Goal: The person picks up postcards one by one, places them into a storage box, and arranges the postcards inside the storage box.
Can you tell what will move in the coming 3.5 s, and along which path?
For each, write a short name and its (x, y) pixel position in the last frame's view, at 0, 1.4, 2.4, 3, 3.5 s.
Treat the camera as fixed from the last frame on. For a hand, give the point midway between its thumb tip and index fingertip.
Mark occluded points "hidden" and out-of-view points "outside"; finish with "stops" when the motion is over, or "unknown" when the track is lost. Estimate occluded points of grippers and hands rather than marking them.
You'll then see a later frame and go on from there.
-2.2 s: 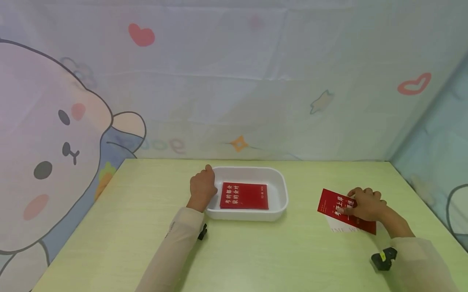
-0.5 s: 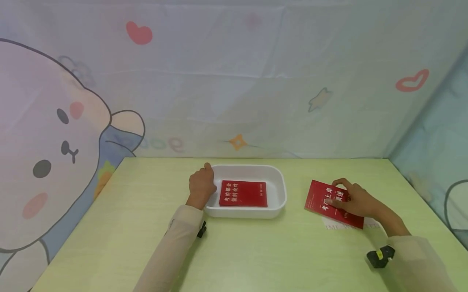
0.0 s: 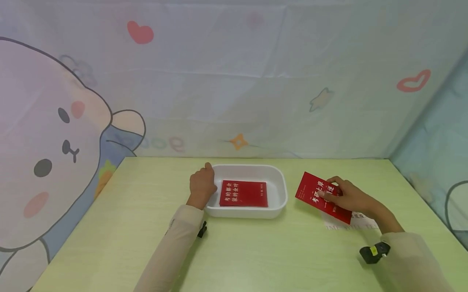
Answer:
red postcard with white text: (325, 198) (308, 193) (292, 186) (282, 184) (275, 184)
right hand: (321, 187) (310, 183) (300, 177) (291, 174) (284, 173)

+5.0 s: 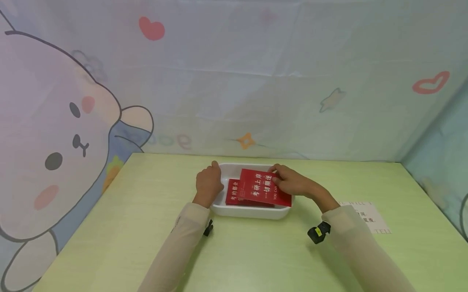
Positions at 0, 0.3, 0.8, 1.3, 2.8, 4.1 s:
red postcard with white text: (265, 187) (261, 187) (256, 189) (254, 191) (252, 194) (252, 195)
right hand: (274, 175) (270, 175) (265, 175) (263, 177) (260, 181) (259, 183)

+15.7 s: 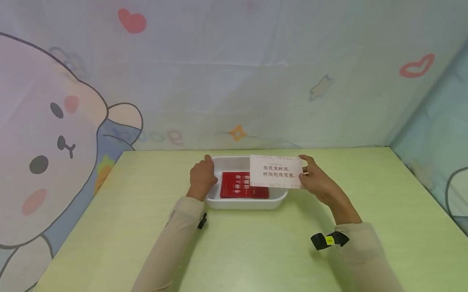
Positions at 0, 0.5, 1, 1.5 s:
white postcard with red text: (276, 171) (264, 172) (257, 173) (250, 174)
right hand: (300, 163) (289, 162) (282, 161) (275, 163)

